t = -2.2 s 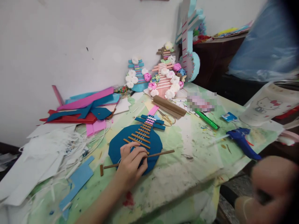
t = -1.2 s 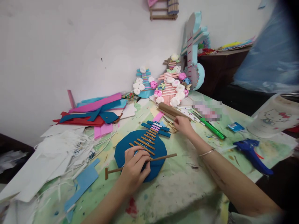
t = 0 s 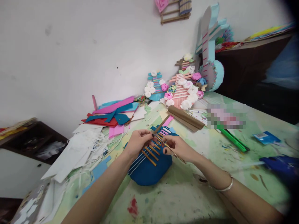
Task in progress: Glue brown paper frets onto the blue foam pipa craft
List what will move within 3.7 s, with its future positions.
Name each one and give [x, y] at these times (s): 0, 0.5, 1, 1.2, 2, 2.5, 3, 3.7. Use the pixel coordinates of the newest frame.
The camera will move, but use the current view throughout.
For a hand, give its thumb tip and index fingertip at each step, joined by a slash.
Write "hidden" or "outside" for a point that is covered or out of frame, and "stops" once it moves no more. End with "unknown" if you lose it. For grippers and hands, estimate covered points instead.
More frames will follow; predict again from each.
long brown paper strip: [153, 134] [155, 137] [155, 137] [154, 137] [153, 138] [153, 139] [152, 140] [145, 150]
small gold scissors: [168, 147] [169, 149] [169, 149] [170, 149] [168, 148] [168, 149] [168, 149] [180, 127]
right hand: [160, 151]/[163, 148] [160, 150]/[161, 148] [160, 149]/[167, 151] [160, 149]/[168, 150] [160, 150]/[168, 151] [160, 151]/[166, 154] [160, 151]/[164, 153] [178, 130]/[180, 131]

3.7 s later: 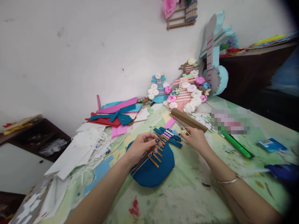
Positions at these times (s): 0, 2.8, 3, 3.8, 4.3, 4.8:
long brown paper strip: [149, 151] [139, 161] [137, 162] stops
short brown paper strip: hidden hidden [150, 131] [173, 131] [190, 131] [181, 136]
small gold scissors: [184, 129] hidden [192, 133] stops
left hand: [160, 140]/[158, 140] [145, 191]/[149, 184] [143, 189]/[147, 182] [143, 189]/[146, 183] [143, 189]/[146, 180] [141, 185]/[145, 174]
right hand: [181, 133]/[183, 134] [156, 131]/[159, 128] [155, 136]/[157, 139] [143, 162]/[143, 168] [191, 135]/[193, 140] [181, 143]/[183, 140]

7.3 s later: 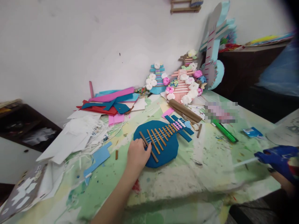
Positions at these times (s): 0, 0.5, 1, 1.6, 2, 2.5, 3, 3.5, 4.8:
long brown paper strip: [149, 147] [147, 146] [159, 161] [161, 165] [162, 167] [162, 168] [160, 161] [160, 164] [142, 162]
blue hot glue gun: hidden [242, 154] [178, 140] [181, 136] [181, 134] [178, 135] [180, 134] [182, 135] [175, 173]
left hand: [148, 143]/[145, 149] [147, 145]/[147, 149] [161, 161]/[161, 165] [161, 165]/[161, 170] [164, 168]/[162, 169] [163, 165]/[165, 166] [159, 165]/[160, 164] [129, 159]/[132, 161] [146, 162]/[145, 163]

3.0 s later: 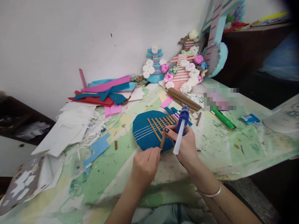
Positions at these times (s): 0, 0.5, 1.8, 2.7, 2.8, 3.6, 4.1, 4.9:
long brown paper strip: [161, 149] [161, 152] [143, 151] [142, 151] [142, 151] [143, 154] [143, 155] [144, 157]
blue hot glue gun: [183, 121] [186, 122] [180, 160] [178, 156] [179, 155] [187, 156] [184, 155] [185, 146]
left hand: [160, 153]/[161, 152] [129, 149]/[132, 150] [146, 151]/[146, 151] [143, 153]/[144, 155] [144, 154]/[144, 155] [144, 155]/[144, 158] [144, 156]/[146, 159] [146, 159]/[145, 162]
right hand: [166, 129]/[174, 125] [169, 126]/[176, 123] [169, 168]/[169, 169] [167, 164]/[174, 170] [169, 162]/[176, 170] [174, 163]/[180, 171] [175, 164]/[181, 181] [181, 155]/[179, 161]

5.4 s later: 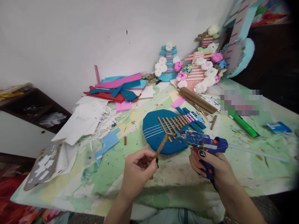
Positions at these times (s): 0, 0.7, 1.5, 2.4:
blue hot glue gun: [205, 142] [199, 150] [194, 156] [195, 162]
left hand: [157, 161]/[156, 163] [155, 152]/[158, 150] [152, 154]/[153, 152] [152, 155]/[152, 154]
right hand: [199, 153]/[199, 161] [192, 158]/[191, 168] [186, 165]/[190, 178] [185, 171]/[190, 179]

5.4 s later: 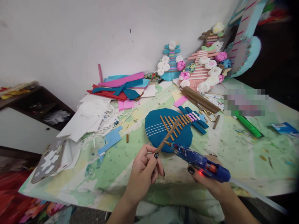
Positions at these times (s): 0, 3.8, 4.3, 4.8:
long brown paper strip: [163, 143] [166, 141] [161, 141] [132, 130]
blue hot glue gun: [202, 164] [199, 165] [226, 169] [266, 153]
left hand: [158, 152]/[157, 154] [159, 155]/[159, 157] [158, 153]/[156, 155] [141, 155]/[146, 157]
right hand: [189, 169]/[199, 180] [189, 172]/[193, 178] [205, 171]/[204, 170] [254, 158]/[265, 159]

